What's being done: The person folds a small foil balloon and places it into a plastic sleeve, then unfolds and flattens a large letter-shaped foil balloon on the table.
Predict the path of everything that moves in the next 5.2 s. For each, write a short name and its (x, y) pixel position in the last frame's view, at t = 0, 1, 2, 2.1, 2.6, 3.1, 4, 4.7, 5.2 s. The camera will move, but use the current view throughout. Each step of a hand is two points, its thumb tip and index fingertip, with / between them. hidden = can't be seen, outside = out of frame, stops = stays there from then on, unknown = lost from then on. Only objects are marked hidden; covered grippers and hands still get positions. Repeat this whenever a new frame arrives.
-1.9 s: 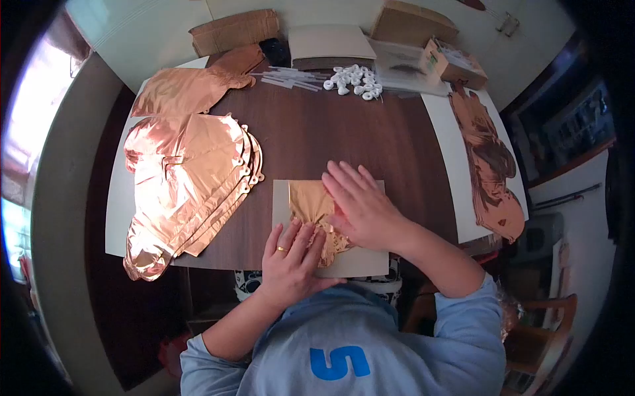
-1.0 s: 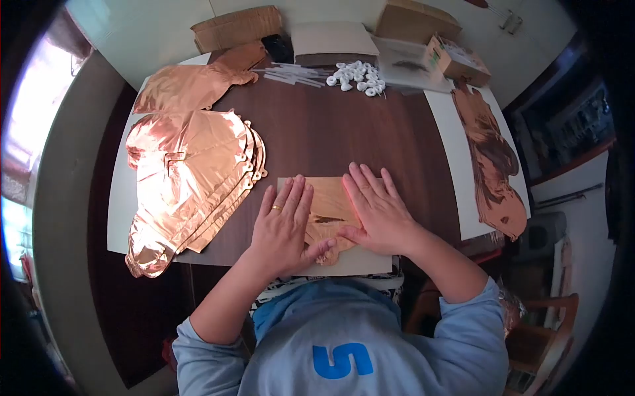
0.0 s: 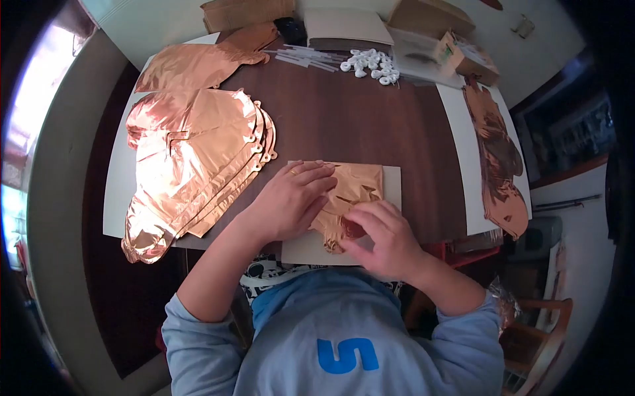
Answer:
grey cardboard sheet: (342, 215) (342, 215) (342, 215) (342, 215) (342, 215) (342, 215) (342, 215) (347, 226) (476, 215)
left hand: (322, 201)/(332, 181) (319, 220)/(329, 187) (323, 210)/(321, 196) (323, 209)/(321, 196) (319, 218)/(331, 176) (322, 221)/(333, 174) (355, 214)/(346, 169) stops
right hand: (346, 248)/(348, 219) (352, 214)/(355, 211) (340, 231)/(345, 215) (341, 228)/(346, 213) (347, 216)/(352, 209) (350, 228)/(349, 218) (404, 216)/(409, 213) (398, 259)/(388, 265) (513, 253)/(505, 253)

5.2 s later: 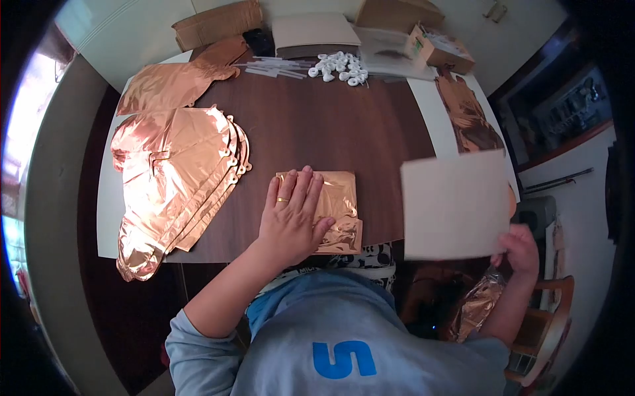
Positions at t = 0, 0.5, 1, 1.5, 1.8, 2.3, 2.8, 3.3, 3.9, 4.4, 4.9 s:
small folded rose-gold foil balloon: (317, 212) (316, 214) (316, 214) (317, 213) (318, 217) (318, 237) (392, 176) (373, 190) (358, 189) stops
grey cardboard sheet: (456, 205) (389, 152) (361, 142) (361, 142) (361, 142) (361, 142) (359, 145) (360, 189) stops
left hand: (331, 219)/(315, 176) (330, 223)/(314, 178) (328, 222)/(313, 177) (330, 223)/(316, 178) (321, 226)/(315, 180) (254, 236)/(260, 188) (327, 189)/(336, 163) (316, 235)/(316, 203) (339, 217)/(341, 174) (344, 221)/(339, 173) (339, 236)/(333, 165)
right hand: (500, 238)/(492, 239) (429, 182)/(432, 190) (363, 260)/(365, 236) (351, 262)/(347, 241) (331, 248)/(331, 215) (342, 256)/(335, 231) (409, 194)/(392, 176) (385, 203)/(370, 189) (373, 256)/(369, 268) (367, 198)/(374, 158) (375, 202)/(384, 157)

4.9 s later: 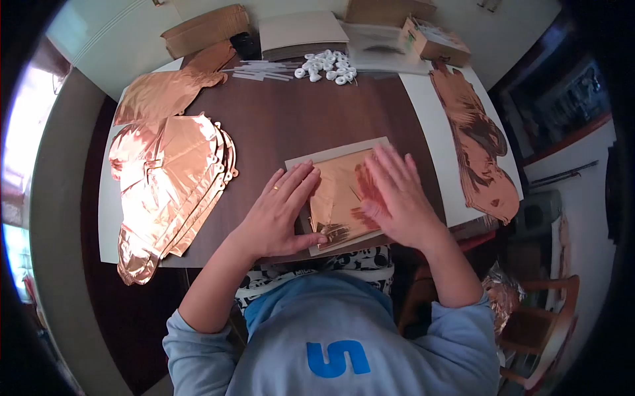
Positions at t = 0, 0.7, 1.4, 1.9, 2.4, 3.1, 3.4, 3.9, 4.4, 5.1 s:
left hand: (324, 242)/(316, 170) (335, 214)/(328, 165) (337, 209)/(336, 163) (317, 204)/(327, 169) (315, 248)/(326, 236) (315, 243)/(329, 226) (313, 243)/(330, 228) (317, 241)/(329, 229) (315, 241)/(329, 229) (311, 249)/(324, 234)
right hand: (361, 206)/(369, 158) (379, 188)/(376, 158) (360, 178)/(353, 153) (341, 185)/(331, 158) (340, 185)/(332, 159) (337, 187)/(333, 157) (336, 190)/(332, 155) (335, 191)/(329, 157) (330, 198)/(328, 157) (328, 200)/(324, 157)

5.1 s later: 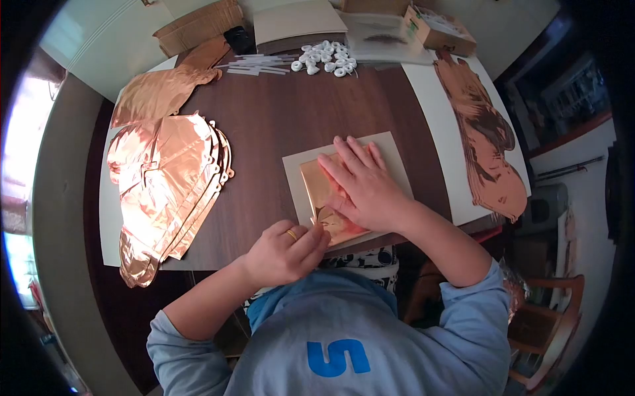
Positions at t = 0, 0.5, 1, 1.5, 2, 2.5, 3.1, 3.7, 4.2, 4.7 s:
left hand: (311, 252)/(323, 237) (343, 207)/(334, 155) (341, 196)/(341, 159) (351, 215)/(340, 162) (350, 219)/(339, 164) (352, 246)/(343, 167) (374, 218)/(341, 162) (374, 232)/(342, 168) (372, 238)/(343, 167) (367, 242)/(344, 168)
right hand: (327, 200)/(323, 155) (341, 185)/(332, 155) (404, 231)/(413, 214) (396, 224)/(397, 214) (398, 201)/(389, 207) (398, 201)/(392, 205) (393, 201)/(389, 195) (392, 198)/(388, 188) (393, 196)/(389, 182) (393, 193)/(390, 180)

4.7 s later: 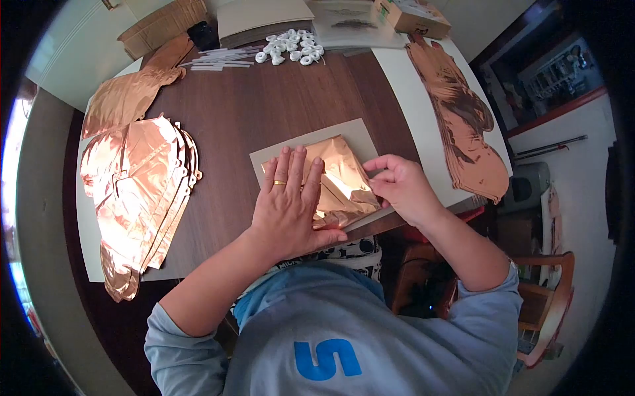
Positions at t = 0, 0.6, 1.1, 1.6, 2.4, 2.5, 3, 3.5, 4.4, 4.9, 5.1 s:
left hand: (345, 235)/(314, 160) (346, 238)/(315, 160) (345, 240)/(316, 159) (344, 241)/(315, 161) (343, 226)/(324, 159) (343, 226)/(324, 159) (342, 225)/(323, 160) (341, 224)/(320, 158) (282, 257)/(292, 236) (285, 255)/(299, 233) (281, 251)/(294, 230)
right hand: (368, 183)/(364, 169) (347, 230)/(348, 183) (341, 219)/(348, 165) (331, 191)/(340, 142) (361, 200)/(365, 173) (362, 198)/(367, 169) (346, 175)/(347, 146) (323, 182)/(327, 141) (324, 182)/(328, 140) unknown

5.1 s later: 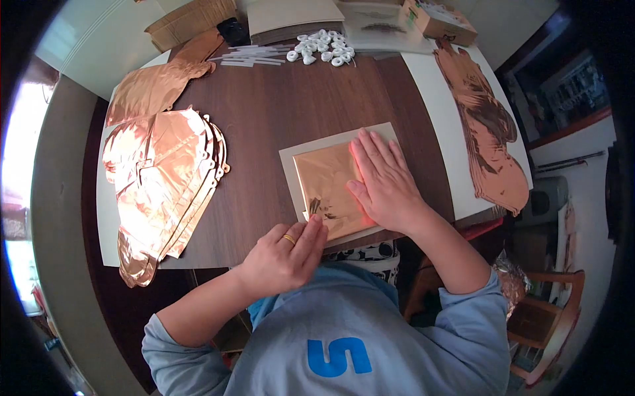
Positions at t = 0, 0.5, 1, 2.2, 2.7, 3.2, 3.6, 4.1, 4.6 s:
left hand: (305, 249)/(319, 228) (311, 243)/(321, 231) (316, 240)/(316, 225) (311, 232)/(318, 211) (353, 211)/(325, 156) (315, 202)/(309, 160) (327, 186)/(337, 164) (323, 190)/(336, 167) (322, 188)/(335, 165)

